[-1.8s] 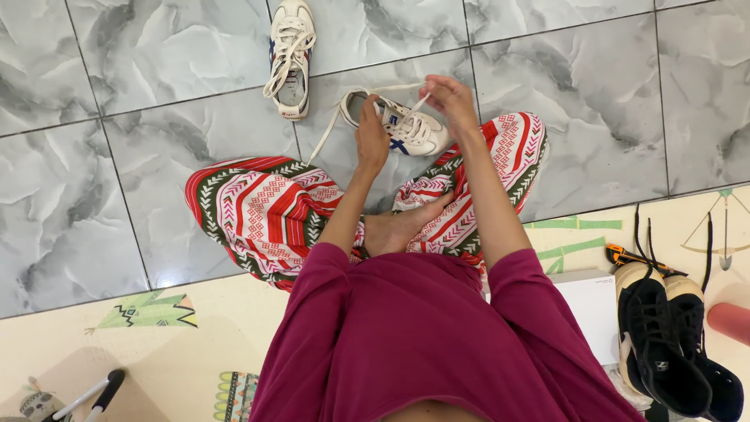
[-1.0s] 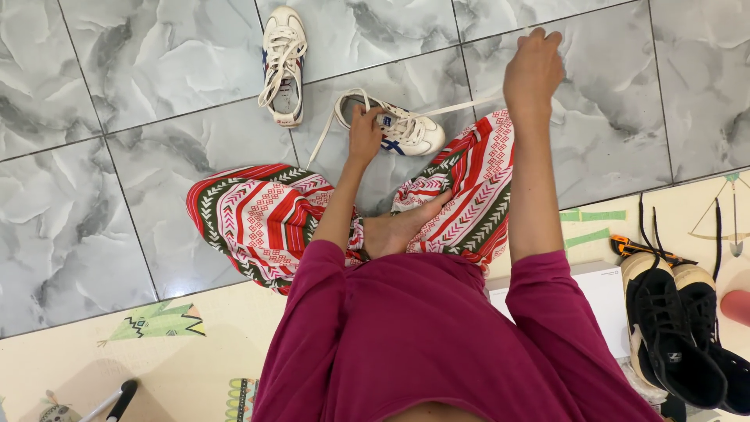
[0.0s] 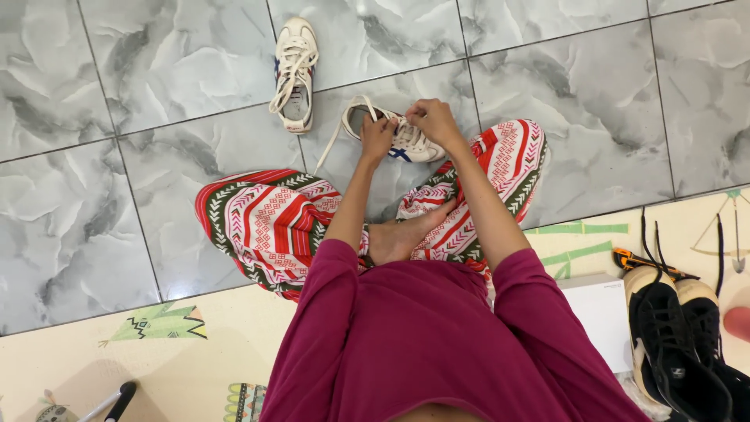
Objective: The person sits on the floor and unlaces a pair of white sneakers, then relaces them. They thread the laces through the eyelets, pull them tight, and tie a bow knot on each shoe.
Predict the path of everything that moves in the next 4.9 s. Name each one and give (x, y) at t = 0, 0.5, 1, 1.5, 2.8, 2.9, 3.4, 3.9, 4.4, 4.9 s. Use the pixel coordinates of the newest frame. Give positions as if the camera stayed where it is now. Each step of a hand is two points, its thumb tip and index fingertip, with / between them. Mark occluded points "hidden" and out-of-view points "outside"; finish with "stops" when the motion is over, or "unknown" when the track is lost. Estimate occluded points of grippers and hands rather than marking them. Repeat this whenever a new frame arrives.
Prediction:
white shoelace: (400, 122) (397, 123) (395, 122) (393, 122) (372, 127) (364, 125) (325, 127) (381, 111) (370, 112) (369, 115)
left hand: (394, 121)/(391, 126) (401, 132)/(395, 127) (392, 125)/(395, 124) (393, 127)/(387, 119) (348, 136)/(349, 132) (333, 142)/(336, 135) (215, 168)/(213, 162) (379, 116)/(375, 110) (361, 119)/(361, 117) (352, 136)/(352, 128)
right hand: (409, 118)/(409, 114) (410, 114)/(411, 116) (408, 117)/(409, 114) (401, 120)/(405, 116) (419, 125)/(426, 122) (420, 123)/(429, 121) (426, 120)/(435, 121) (427, 119)/(433, 118) stops

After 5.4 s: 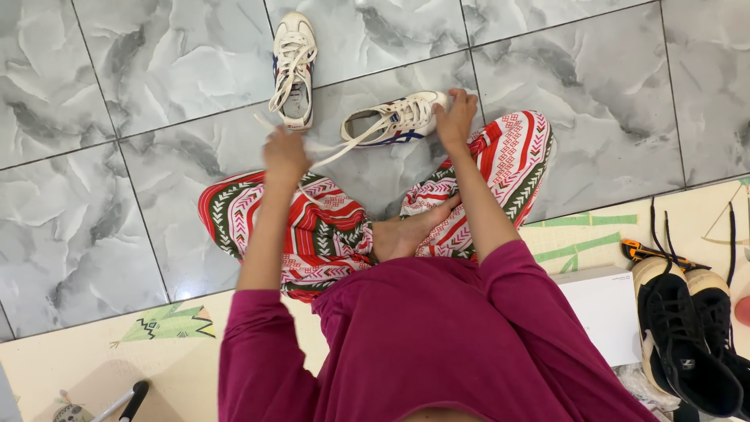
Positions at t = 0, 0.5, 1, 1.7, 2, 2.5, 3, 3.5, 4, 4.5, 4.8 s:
white sneaker with blue stripes: (395, 120) (396, 122) (393, 137) (393, 137) (393, 138) (394, 135) (393, 140) (397, 127) (407, 110) (414, 104) (415, 103)
white shoelace: (357, 138) (390, 117) (392, 124) (392, 121) (391, 122) (392, 123) (391, 131) (397, 126) (406, 109) (412, 105) (412, 105)
left hand: (309, 158)/(297, 142) (387, 113)/(383, 119) (390, 122)/(383, 125) (385, 121)/(380, 124) (384, 120)/(379, 124) (382, 123)/(381, 127) (379, 121)/(385, 124) (369, 120)/(384, 122) (370, 128)/(388, 118) (374, 133)/(398, 117) (363, 133)/(401, 117)
right hand: (437, 105)/(450, 91) (413, 121)/(416, 98) (399, 126)/(407, 124) (401, 119)/(412, 119) (399, 124)/(402, 120) (402, 122)/(412, 118) (407, 146)/(398, 135) (433, 99)/(436, 99) (445, 67)/(435, 62) (448, 54)/(423, 48) (449, 50)/(422, 48)

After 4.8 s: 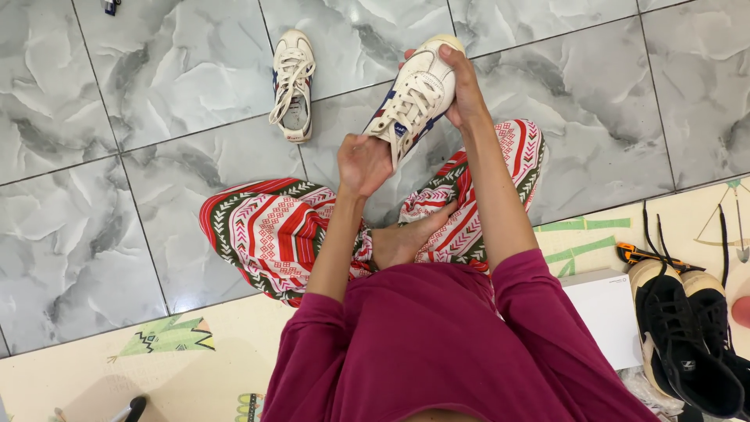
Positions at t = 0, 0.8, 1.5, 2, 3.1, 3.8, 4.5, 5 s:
white sneaker with blue stripes: (412, 101) (414, 103) (386, 52) (375, 46) (397, 43) (370, 46) (393, 47) (397, 45)
white shoelace: (410, 103) (410, 110) (386, 70) (382, 100) (400, 80) (384, 105) (395, 107) (401, 103)
left hand: (363, 131)/(400, 115) (352, 105)/(409, 104) (365, 93)/(390, 74) (352, 78)/(381, 55) (358, 77)/(390, 60) (343, 78)/(370, 52) (362, 76)/(390, 57) (352, 75)/(402, 64)
right hand: (444, 49)/(418, 50) (440, 56)/(418, 43) (391, 113)/(414, 106) (395, 126)/(406, 128) (424, 100)/(437, 97) (398, 113)/(407, 113) (400, 131)/(401, 125) (392, 116)/(408, 111)

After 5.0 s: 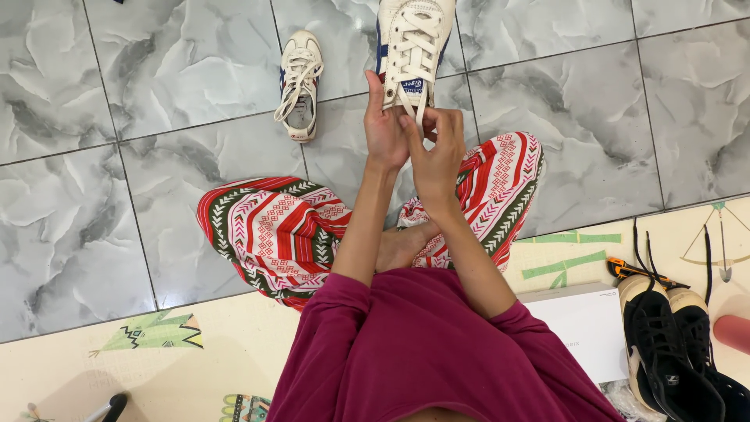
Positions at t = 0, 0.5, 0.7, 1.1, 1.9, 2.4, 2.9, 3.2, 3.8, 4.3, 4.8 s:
white sneaker with blue stripes: (412, 49) (407, 49) (406, 47) (399, 45) (435, 61) (427, 59) (433, 72) (419, 106) (397, 140) (389, 149) (388, 147)
white shoelace: (414, 105) (410, 108) (406, 106) (407, 105) (420, 100) (418, 100) (418, 101) (417, 108) (413, 130) (413, 136) (402, 147)
left hand: (366, 75)/(416, 68) (360, 75)/(399, 55) (359, 73)/(400, 55) (358, 78)/(399, 60) (394, 97)/(424, 70) (393, 101)/(423, 74) (384, 86)/(417, 74) (396, 83)/(428, 91) (392, 118)/(395, 132) (386, 138)/(381, 129) (382, 132)/(385, 131)
right hand: (404, 117)/(419, 114) (407, 121)/(420, 131) (403, 123)/(411, 133) (420, 129)/(416, 131) (313, 230)/(325, 219) (431, 131)/(441, 112) (463, 147)/(446, 131) (440, 134)/(442, 103) (433, 75)/(425, 81) (447, 70)/(451, 58) (427, 98)/(433, 88)

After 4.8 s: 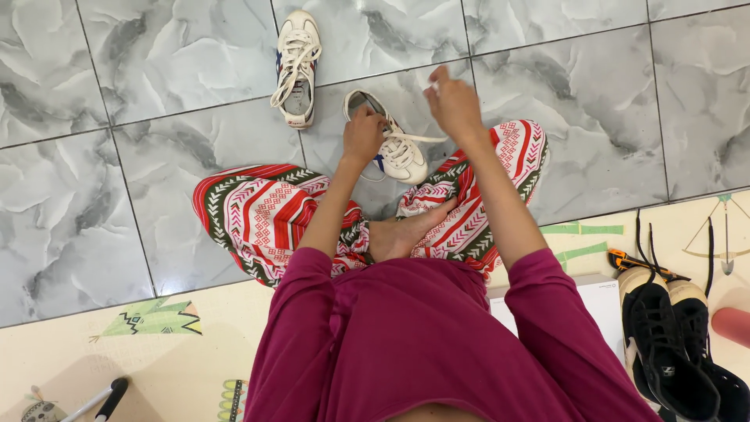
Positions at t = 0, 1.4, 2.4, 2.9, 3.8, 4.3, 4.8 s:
white shoelace: (402, 140) (394, 134) (362, 127) (391, 130) (394, 129) (397, 127) (385, 134)
left hand: (381, 124)/(384, 123) (387, 125)/(389, 119) (304, 105)/(304, 103) (385, 124)/(384, 117) (388, 125)/(389, 117) stops
right hand: (427, 89)/(434, 79) (391, 117)/(398, 112) (400, 107)/(404, 110) (399, 117)/(403, 118) (404, 109)/(404, 104) (405, 109)/(404, 105) (376, 87)/(400, 58)

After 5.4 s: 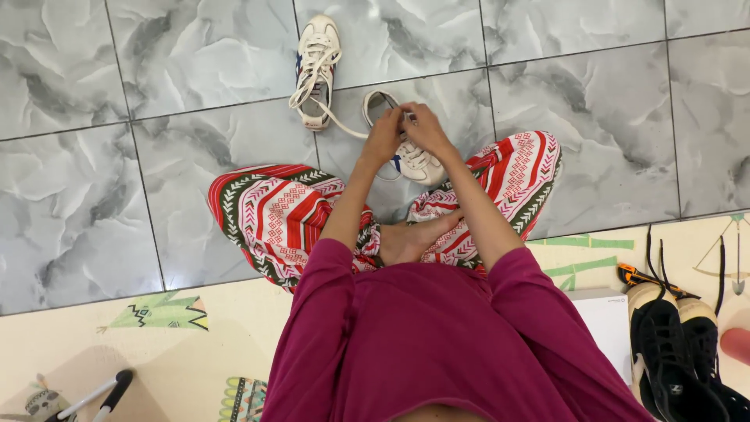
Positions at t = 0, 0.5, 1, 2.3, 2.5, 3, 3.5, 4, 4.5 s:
white sneaker with blue stripes: (404, 141) (402, 136) (403, 113) (413, 119) (409, 108) (407, 105) (406, 104) (407, 109) (409, 117)
white shoelace: (403, 135) (393, 136) (395, 109) (416, 114) (421, 105) (447, 84) (452, 94) (452, 64) (430, 95)
left hand: (398, 127)/(402, 112) (373, 122)/(372, 119) (383, 126)/(388, 114) (396, 133)/(404, 109) (402, 127)/(400, 103) (404, 125)/(404, 110) (403, 124)/(401, 114) (399, 126)/(400, 115) (401, 130)/(404, 112)
right hand: (405, 118)/(404, 100) (405, 160)/(402, 109) (419, 131)/(424, 101) (428, 115)/(423, 116) (438, 105)/(430, 113) (474, 82)/(472, 79) (508, 71)/(499, 54) (509, 22)/(509, 24) (455, 78)/(461, 61)

